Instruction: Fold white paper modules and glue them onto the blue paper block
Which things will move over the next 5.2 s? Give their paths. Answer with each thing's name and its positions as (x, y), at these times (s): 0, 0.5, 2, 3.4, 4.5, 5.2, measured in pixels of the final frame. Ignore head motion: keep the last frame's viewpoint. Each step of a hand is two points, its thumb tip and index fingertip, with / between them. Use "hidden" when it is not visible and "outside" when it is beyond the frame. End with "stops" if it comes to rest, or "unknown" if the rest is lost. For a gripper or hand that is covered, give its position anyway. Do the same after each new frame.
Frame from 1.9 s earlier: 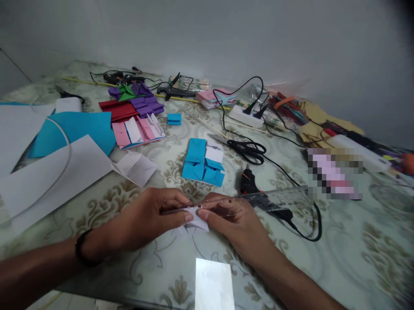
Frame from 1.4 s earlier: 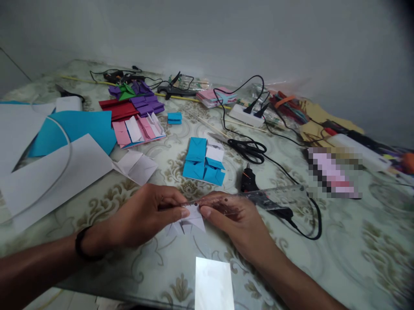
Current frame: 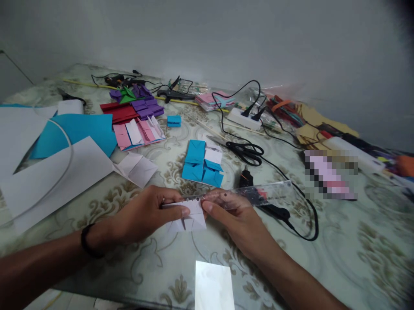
clear plastic ruler: (238, 195) (242, 195) (238, 198) (247, 198) (250, 195) (247, 196)
left hand: (190, 210)/(176, 221) (191, 209)/(182, 220) (192, 214)/(187, 222) (192, 214)/(182, 226) (185, 214)/(181, 221) (190, 211)/(187, 220)
right hand: (201, 201)/(198, 204) (203, 200)/(199, 192) (200, 204)/(198, 219) (200, 207)/(201, 220) (213, 196)/(206, 205) (203, 198)/(195, 206)

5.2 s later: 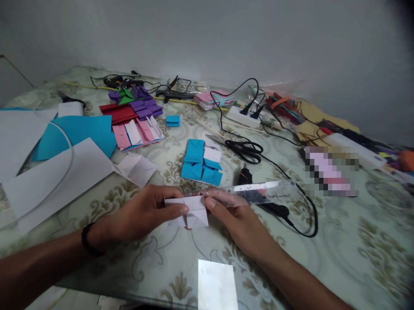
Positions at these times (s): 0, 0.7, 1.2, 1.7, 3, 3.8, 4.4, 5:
white folded paper module: (190, 211) (188, 216) (191, 221) (188, 205) (171, 179) (177, 183) stops
clear plastic ruler: (243, 194) (246, 199) (243, 201) (262, 183) (188, 214) stops
black hot glue gun: (254, 191) (254, 191) (254, 191) (254, 191) (251, 191) (240, 214) (230, 217) (229, 217)
left hand: (189, 209)/(186, 218) (191, 214)/(180, 228) (191, 216)/(180, 229) (186, 202)/(182, 212) (170, 185)/(164, 166) (176, 190)/(174, 177) (176, 191)/(176, 179) (175, 192)/(175, 181)
right hand: (201, 197)/(194, 204) (198, 207)/(197, 223) (197, 210)/(196, 214) (228, 186)/(230, 192) (255, 200)/(253, 190) (208, 213)/(218, 224) (203, 217)/(213, 227) (204, 216)/(218, 228)

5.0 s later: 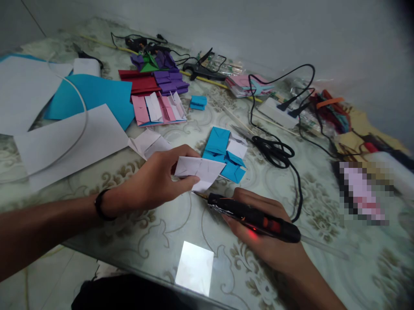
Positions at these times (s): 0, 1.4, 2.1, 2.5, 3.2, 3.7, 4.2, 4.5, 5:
black hot glue gun: (254, 218) (262, 213) (266, 207) (268, 207) (257, 214) (255, 215) (258, 215) (261, 215) (262, 215)
left hand: (194, 179)/(196, 167) (193, 172)/(193, 162) (192, 172)/(194, 162) (191, 171)/(193, 164) (198, 174)/(195, 184) (199, 176)/(196, 184) (199, 174)/(198, 180) (195, 170)/(191, 178) (194, 164)/(187, 174)
right hand: (224, 210)/(239, 227) (230, 205)/(254, 225) (234, 200)/(259, 220) (234, 198)/(258, 219) (226, 205)/(243, 222) (226, 207)/(245, 224) (227, 205)/(251, 224) (230, 204)/(253, 225) (231, 204)/(255, 226)

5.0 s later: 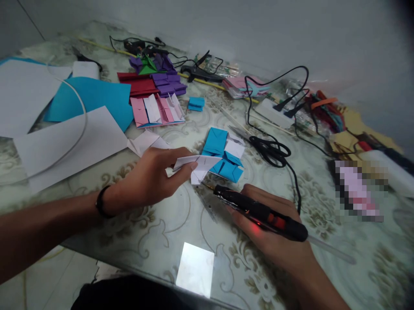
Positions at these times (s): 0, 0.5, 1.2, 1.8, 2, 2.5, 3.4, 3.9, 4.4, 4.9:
white folded paper module: (199, 165) (200, 166) (201, 172) (200, 171) (200, 170) (200, 169) (198, 166) (197, 166) (195, 168) (190, 162)
black hot glue gun: (259, 213) (260, 212) (259, 208) (260, 207) (261, 207) (263, 206) (265, 206) (289, 182) (278, 193) (292, 193)
left hand: (192, 163)/(185, 173) (193, 164)/(185, 175) (196, 171)/(194, 178) (195, 171)/(192, 178) (195, 170)/(189, 179) (194, 169)/(185, 179) (191, 165)/(182, 176) (193, 162)/(189, 178) (196, 163)/(190, 180) (192, 156)/(177, 173)
right hand: (229, 203)/(253, 223) (229, 202)/(253, 223) (231, 200)/(253, 220) (229, 199)/(252, 219) (230, 199)/(255, 220) (234, 199)/(259, 219) (237, 197)/(261, 218) (254, 184)/(263, 192) (273, 198)/(279, 191) (211, 203)/(211, 186)

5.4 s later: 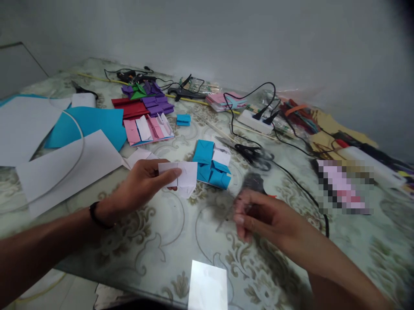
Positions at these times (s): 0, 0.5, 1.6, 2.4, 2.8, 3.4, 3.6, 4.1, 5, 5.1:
white folded paper module: (180, 176) (189, 191) (198, 201) (193, 204) (193, 206) (192, 207) (193, 212) (195, 220) (199, 218) (200, 218)
clear plastic ruler: (247, 189) (283, 224) (259, 197) (257, 199) (273, 216) (267, 212) (258, 201) (244, 194) (243, 188) (243, 187)
left hand: (183, 171)/(175, 186) (189, 185)/(183, 195) (194, 195)/(191, 209) (196, 213)/(185, 217) (194, 211)/(186, 216) (195, 213)/(177, 219) (198, 222)/(178, 226) (202, 220)/(190, 233) (202, 209)/(193, 229) (202, 208)/(192, 228)
right hand: (228, 215)/(238, 220) (218, 218)/(229, 219) (217, 207)/(222, 209) (209, 213)/(205, 216) (206, 214)/(200, 219) (205, 216)/(204, 227) (202, 220)/(204, 232) (200, 226)/(207, 236) (205, 223)/(208, 221) (208, 220)/(211, 210)

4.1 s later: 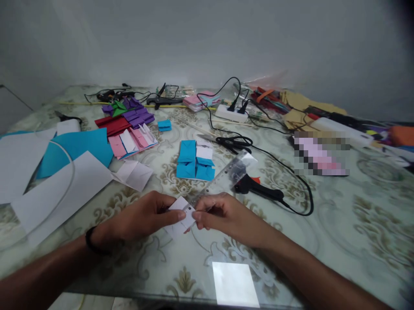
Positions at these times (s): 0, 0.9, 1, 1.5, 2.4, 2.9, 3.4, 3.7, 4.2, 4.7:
white folded paper module: (181, 216) (184, 213) (184, 213) (183, 214) (182, 205) (181, 207) (176, 200) (176, 201) (179, 199) (179, 199)
clear plastic ruler: (219, 183) (216, 179) (215, 178) (220, 174) (218, 171) (216, 174) (217, 174) (216, 175) (218, 175) (216, 185)
left hand: (189, 215)/(183, 230) (186, 205)/(184, 225) (186, 204)/(183, 224) (184, 204)/(186, 223) (187, 207)/(187, 217) (186, 206)/(184, 220) (173, 200)/(173, 198) (173, 195)/(179, 186) (187, 211)/(179, 225) (173, 217)/(167, 225)
right hand: (187, 221)/(198, 229) (190, 216)/(197, 215) (192, 213)/(197, 204) (198, 207)/(201, 205) (197, 196)/(201, 200) (196, 198)/(202, 206) (197, 195)/(203, 203) (194, 199)/(197, 204) (191, 209)/(192, 208) (184, 220)/(190, 217)

